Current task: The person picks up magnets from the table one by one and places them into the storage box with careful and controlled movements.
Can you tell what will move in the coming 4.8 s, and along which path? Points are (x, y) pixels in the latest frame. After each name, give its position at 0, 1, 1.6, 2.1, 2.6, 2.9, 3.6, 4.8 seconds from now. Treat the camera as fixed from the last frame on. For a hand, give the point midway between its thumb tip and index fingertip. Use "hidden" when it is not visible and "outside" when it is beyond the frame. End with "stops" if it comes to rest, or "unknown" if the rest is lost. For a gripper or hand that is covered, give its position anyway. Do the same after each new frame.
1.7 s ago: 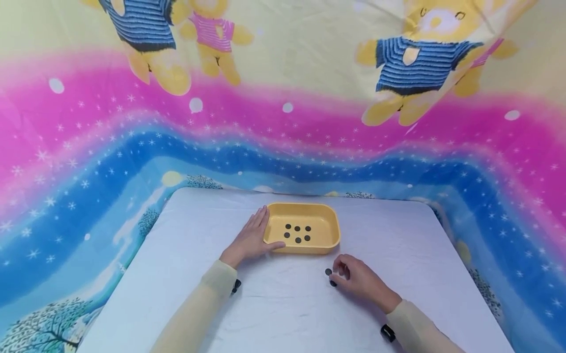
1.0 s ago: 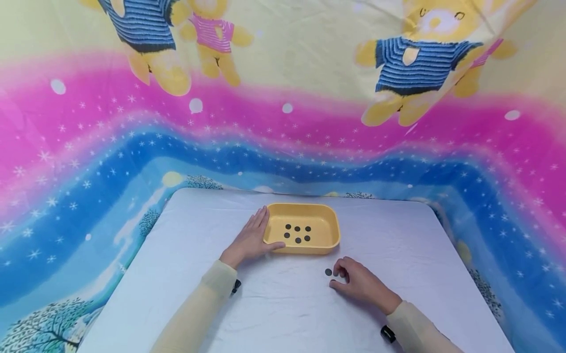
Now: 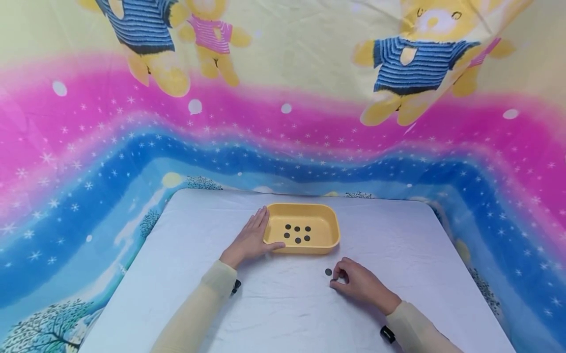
small black round magnet: (333, 283) (331, 282) (329, 283) (326, 272) (323, 257) (321, 249) (316, 234) (314, 234)
right hand: (336, 284) (333, 286) (332, 285) (330, 275) (327, 260) (324, 252) (318, 236) (315, 235)

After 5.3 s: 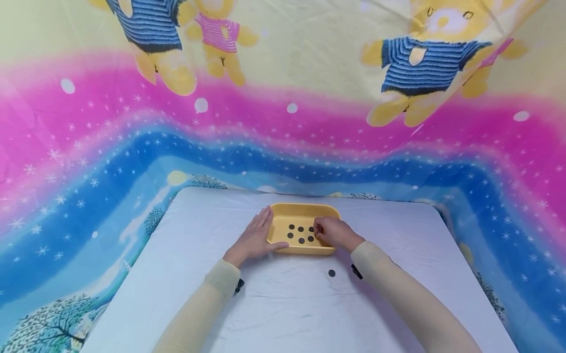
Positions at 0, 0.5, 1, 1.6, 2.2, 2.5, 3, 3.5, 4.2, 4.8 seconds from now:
right hand: (319, 236) (320, 236) (320, 236) (319, 233) (323, 233) (327, 236) (337, 247) (340, 259) (334, 271) (334, 275)

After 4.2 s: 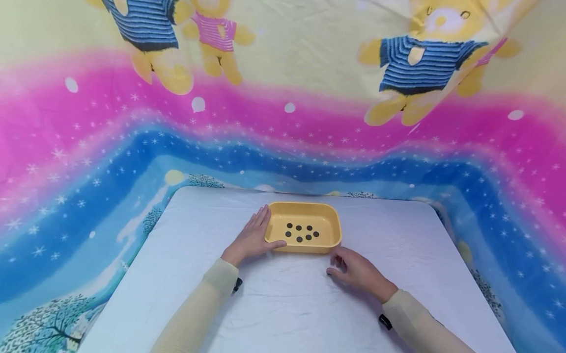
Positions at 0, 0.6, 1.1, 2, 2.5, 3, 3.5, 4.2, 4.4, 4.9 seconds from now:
small black round magnet: (329, 272) (329, 272) (330, 270) (328, 271) (327, 273) (325, 273) (317, 262) (310, 245) (309, 239) (308, 229)
right hand: (332, 269) (332, 273) (333, 274) (331, 275) (330, 275) (329, 275) (320, 265) (314, 248) (312, 242) (311, 231)

